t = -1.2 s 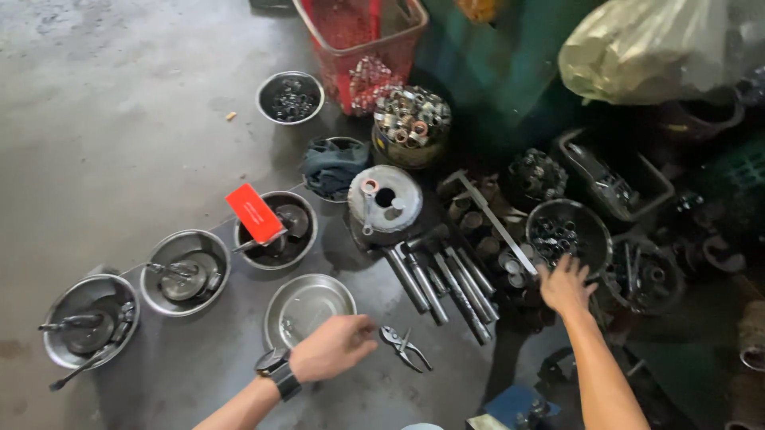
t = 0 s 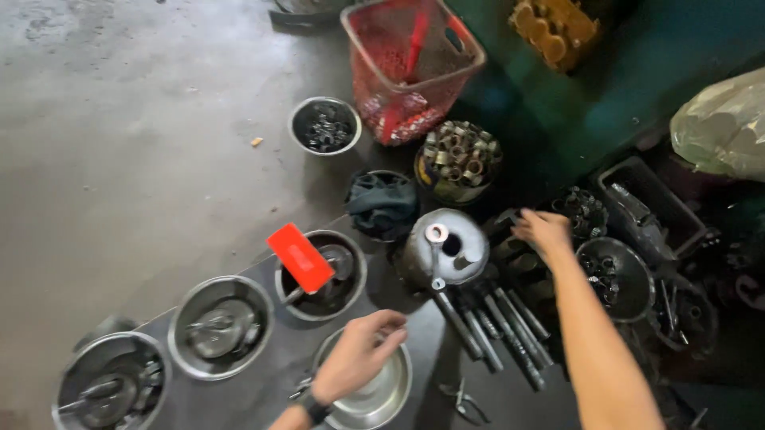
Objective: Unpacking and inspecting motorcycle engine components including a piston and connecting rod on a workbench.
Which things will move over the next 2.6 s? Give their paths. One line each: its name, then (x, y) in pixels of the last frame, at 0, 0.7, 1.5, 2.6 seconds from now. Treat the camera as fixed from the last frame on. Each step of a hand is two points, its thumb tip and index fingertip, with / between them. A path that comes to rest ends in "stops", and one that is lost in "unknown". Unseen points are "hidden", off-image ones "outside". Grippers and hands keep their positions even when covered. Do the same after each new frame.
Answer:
round tin full of needle bearings: (459, 160) (462, 157) (407, 158) (384, 194)
left hand: (405, 337)/(405, 325) (393, 350)/(392, 334) (400, 348)/(396, 333) (381, 346)/(378, 328)
right hand: (524, 211)/(521, 215) (477, 184)/(472, 183) (445, 174)/(436, 174) (427, 196)/(424, 202)

